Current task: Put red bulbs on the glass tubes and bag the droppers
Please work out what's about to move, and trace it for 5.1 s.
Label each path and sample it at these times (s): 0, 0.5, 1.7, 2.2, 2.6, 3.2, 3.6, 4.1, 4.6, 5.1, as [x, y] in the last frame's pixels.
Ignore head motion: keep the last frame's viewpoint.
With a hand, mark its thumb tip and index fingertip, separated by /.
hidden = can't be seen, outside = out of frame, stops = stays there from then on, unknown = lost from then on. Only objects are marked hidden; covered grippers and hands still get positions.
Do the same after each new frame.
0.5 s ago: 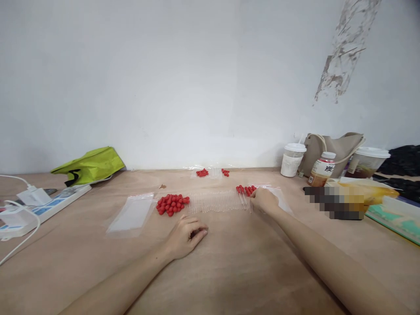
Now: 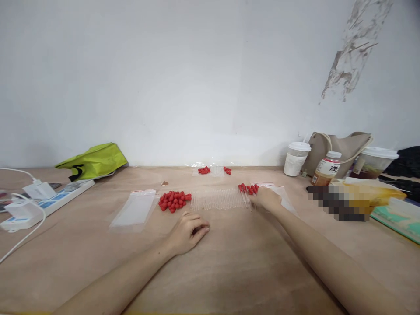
red rubber bulb: hidden hidden [205, 214] [206, 217] [205, 220] [205, 226] [205, 228] [205, 225] [216, 209] [252, 186]
clear glass tube: hidden [258, 209] [223, 210] [223, 216] [221, 220] [222, 224] [221, 227] [221, 224] [230, 214] [257, 196]
left hand: [207, 228]/[210, 228] [194, 210]/[195, 210] [207, 218]/[201, 217] [208, 220]/[209, 214] [210, 221]/[214, 222] [211, 226]/[212, 227] [212, 229]/[212, 230] [212, 227]/[213, 225] [209, 226]/[210, 208] [205, 223]/[208, 216]
right hand: [252, 197]/[257, 197] [257, 201]/[258, 202] [228, 212]/[224, 216] [226, 218]/[220, 220] [224, 221]/[217, 221] [224, 224]/[223, 230] [221, 226]/[222, 232] [221, 223]/[222, 230] [234, 213]/[233, 217] [257, 190]/[261, 200]

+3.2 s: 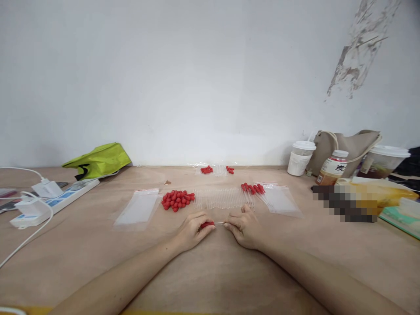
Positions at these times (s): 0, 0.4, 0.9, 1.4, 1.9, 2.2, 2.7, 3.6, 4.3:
red rubber bulb: [207, 225] [207, 227] [208, 224] [219, 208] [255, 185] [256, 186] [253, 187] hidden hidden
clear glass tube: [224, 223] [224, 226] [224, 223] [233, 213] [261, 196] [260, 197] hidden hidden hidden
left hand: [214, 225]/[215, 227] [214, 228]/[215, 230] [215, 226]/[216, 225] [212, 225]/[212, 207] [208, 222]/[211, 216] [208, 223]/[210, 220] [209, 222]/[210, 221] [208, 222]/[211, 221] [195, 189]/[192, 190]
right hand: [227, 223]/[226, 229] [224, 226]/[225, 231] [224, 223]/[225, 230] [237, 212]/[236, 216] [261, 190]/[265, 200] [259, 192]/[266, 200] [257, 193]/[259, 197] [254, 198]/[254, 196] [242, 219]/[243, 222]

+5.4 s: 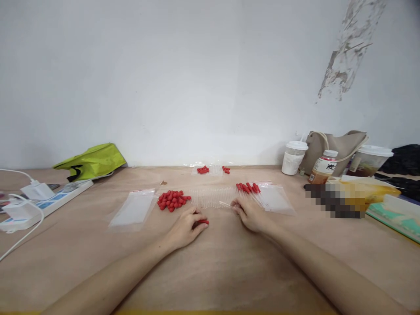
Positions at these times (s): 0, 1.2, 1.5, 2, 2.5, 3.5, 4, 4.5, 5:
red rubber bulb: [203, 222] [205, 223] [203, 226] [204, 226] [204, 223] [252, 182] [255, 185] stops
clear glass tube: [228, 206] [221, 220] [221, 224] [220, 225] [220, 223] [262, 189] [261, 195] hidden hidden
left hand: [205, 223]/[210, 222] [210, 225]/[213, 228] [211, 226]/[212, 228] [211, 227]/[213, 229] [211, 225]/[212, 225] [201, 221]/[204, 212] [200, 221]/[204, 219] [201, 221]/[204, 222] [201, 221]/[204, 223]
right hand: [237, 209]/[232, 208] [225, 221]/[220, 223] [224, 223]/[221, 227] [222, 224]/[223, 232] [223, 223]/[222, 230] [258, 187]/[260, 194] [255, 191]/[258, 194] [248, 194]/[244, 196] [247, 195]/[248, 196]

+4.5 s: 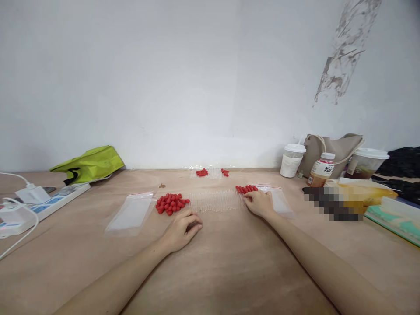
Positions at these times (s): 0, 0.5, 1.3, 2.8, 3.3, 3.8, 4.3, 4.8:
red rubber bulb: hidden hidden hidden [204, 223] [205, 223] [206, 231] [203, 230] [203, 233]
clear glass tube: hidden hidden [236, 210] [222, 220] [220, 224] [221, 229] stops
left hand: [200, 225]/[203, 226] [200, 225]/[202, 227] [195, 215]/[195, 216] [205, 227]/[205, 219] [208, 225]/[211, 227] [209, 231]/[213, 234] stops
right hand: [247, 197]/[243, 199] [247, 198]/[247, 199] [244, 214]/[245, 217] [226, 220]/[225, 224] [224, 225]/[223, 230] [223, 228]/[222, 233] [221, 229]/[221, 235] [218, 230]/[220, 239]

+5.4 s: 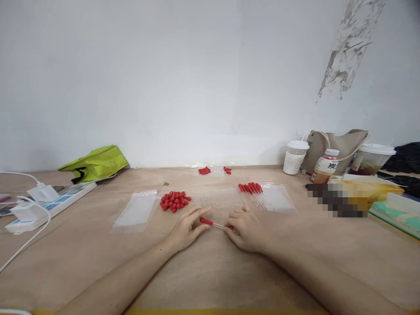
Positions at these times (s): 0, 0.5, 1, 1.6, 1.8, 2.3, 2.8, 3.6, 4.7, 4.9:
red rubber bulb: [206, 221] [245, 184] [245, 186] hidden hidden hidden hidden hidden hidden hidden
clear glass tube: [222, 227] [250, 194] [249, 196] hidden hidden hidden hidden hidden hidden hidden
clear glass tube: hidden hidden hidden hidden hidden hidden [244, 203] [246, 216] stops
left hand: [207, 224]/[211, 211] [205, 223]/[209, 219] [206, 224]/[209, 222] [205, 224]/[208, 224] [205, 224]/[209, 224] [206, 224]/[209, 224] [206, 224]/[209, 225] [206, 224]/[208, 225] [191, 195]/[191, 199] [191, 198]/[188, 203]
right hand: [226, 227]/[228, 231] [251, 190]/[253, 198] [249, 192]/[255, 200] [245, 191]/[249, 200] [245, 192]/[247, 197] [246, 197]/[246, 202] [247, 202]/[249, 203] [249, 223]/[257, 228] stops

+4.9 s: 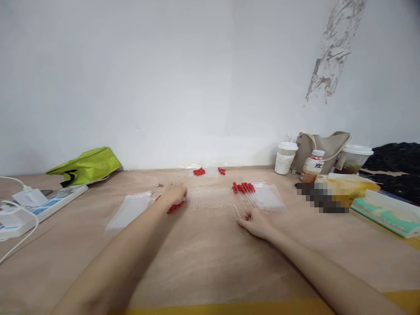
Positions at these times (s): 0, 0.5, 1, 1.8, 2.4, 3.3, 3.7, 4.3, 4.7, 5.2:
red rubber bulb: hidden [192, 199] [199, 222] [200, 227] [200, 230] [201, 235] [201, 225] [243, 183] [240, 185] hidden
clear glass tube: [239, 214] [239, 214] [223, 216] [216, 228] [217, 229] [217, 233] [217, 226] [250, 192] [244, 193] hidden
left hand: [186, 199]/[183, 204] [192, 201]/[195, 202] [199, 222]/[202, 216] [205, 228]/[208, 230] [206, 231]/[208, 234] [208, 236]/[210, 237] [205, 234]/[208, 219] [197, 229]/[201, 225] stops
right hand: [241, 219]/[246, 225] [240, 218]/[246, 224] [229, 222]/[229, 223] [222, 229]/[223, 232] [222, 228]/[224, 234] [219, 228]/[223, 243] [221, 223]/[222, 234] [247, 191]/[250, 197] [241, 192]/[247, 198] [234, 194]/[238, 198]

